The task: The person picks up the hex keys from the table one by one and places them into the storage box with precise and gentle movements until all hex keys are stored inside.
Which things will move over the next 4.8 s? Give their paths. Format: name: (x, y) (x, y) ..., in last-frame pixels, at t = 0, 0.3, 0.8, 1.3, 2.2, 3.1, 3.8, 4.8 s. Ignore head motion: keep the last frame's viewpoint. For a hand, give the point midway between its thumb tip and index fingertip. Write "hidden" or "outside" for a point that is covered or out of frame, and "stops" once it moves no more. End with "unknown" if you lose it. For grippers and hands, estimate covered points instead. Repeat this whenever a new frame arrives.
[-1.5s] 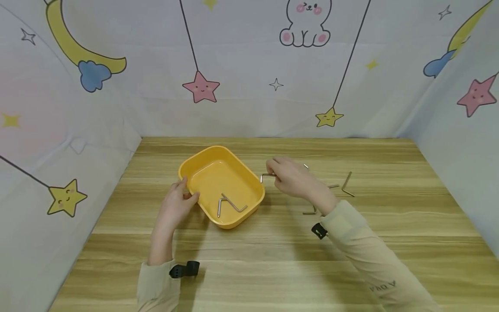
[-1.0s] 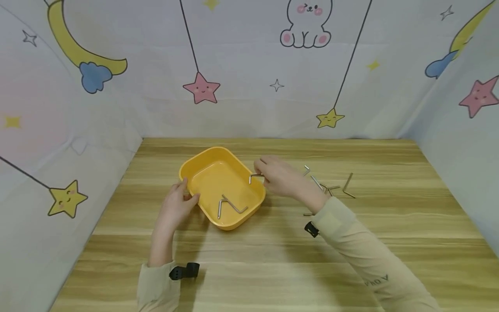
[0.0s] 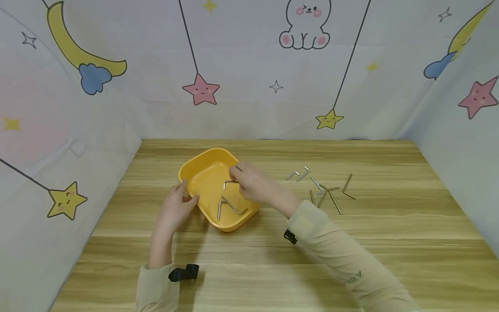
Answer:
silver hex key: (232, 182) (227, 186) (225, 188) (226, 192) (229, 198) stops
right hand: (234, 181) (230, 185) (227, 188) (227, 192) (229, 195) (235, 191) (245, 189) (265, 189)

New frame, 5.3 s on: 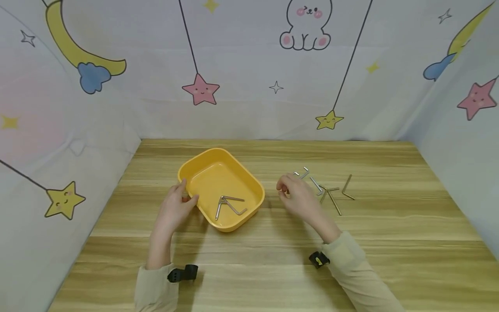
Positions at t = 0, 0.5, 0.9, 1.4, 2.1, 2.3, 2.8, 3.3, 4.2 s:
right hand: (275, 191) (284, 194) (292, 194) (300, 196) (306, 200) (306, 199) (309, 199) (306, 202) (299, 200)

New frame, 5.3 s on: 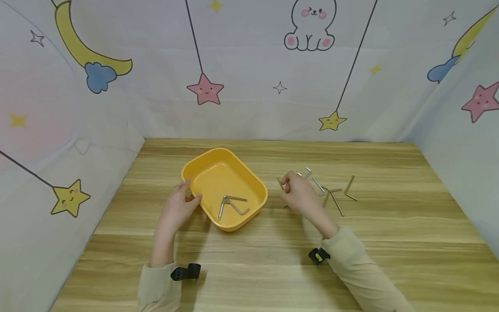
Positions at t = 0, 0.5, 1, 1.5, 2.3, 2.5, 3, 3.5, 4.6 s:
long bronze hex key: (285, 191) (274, 187) (262, 185) (249, 186) (237, 196) (235, 200) (236, 202) stops
right hand: (279, 188) (267, 184) (255, 180) (243, 182) (232, 193) (230, 197) (230, 193) (230, 192) (258, 198)

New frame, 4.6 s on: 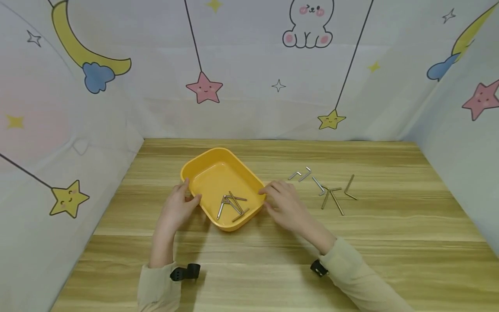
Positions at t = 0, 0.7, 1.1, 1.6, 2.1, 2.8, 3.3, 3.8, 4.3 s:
right hand: (258, 197) (282, 205) (298, 206) (315, 205) (326, 202) (342, 196) stops

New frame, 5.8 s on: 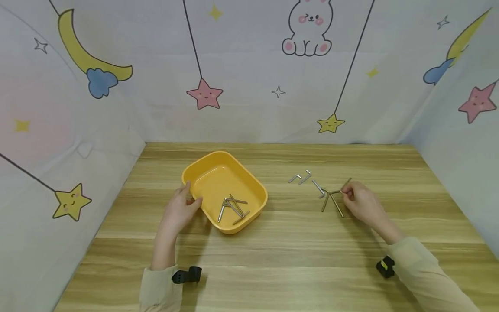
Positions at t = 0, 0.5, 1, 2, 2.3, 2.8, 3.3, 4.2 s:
bronze hex key: (344, 186) (332, 182) (319, 177) (287, 177) (278, 178) (267, 181) (254, 184) (232, 187)
right hand: (339, 194) (326, 189) (313, 186) (283, 187) (275, 189) (264, 192) (251, 195) (231, 197)

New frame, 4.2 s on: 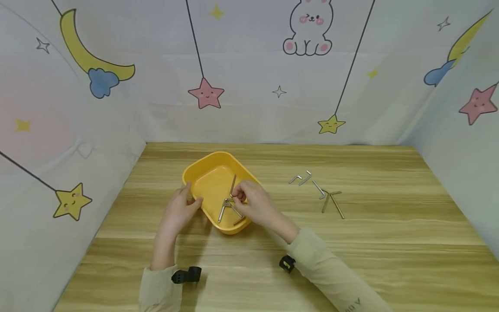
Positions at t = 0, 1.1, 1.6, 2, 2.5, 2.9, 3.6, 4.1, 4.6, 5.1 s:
bronze hex key: (232, 187) (215, 195) (216, 203) stops
right hand: (231, 197) (215, 203) (216, 208) (215, 205) (217, 201) (220, 201) (229, 203) (236, 204) (249, 202) (267, 204)

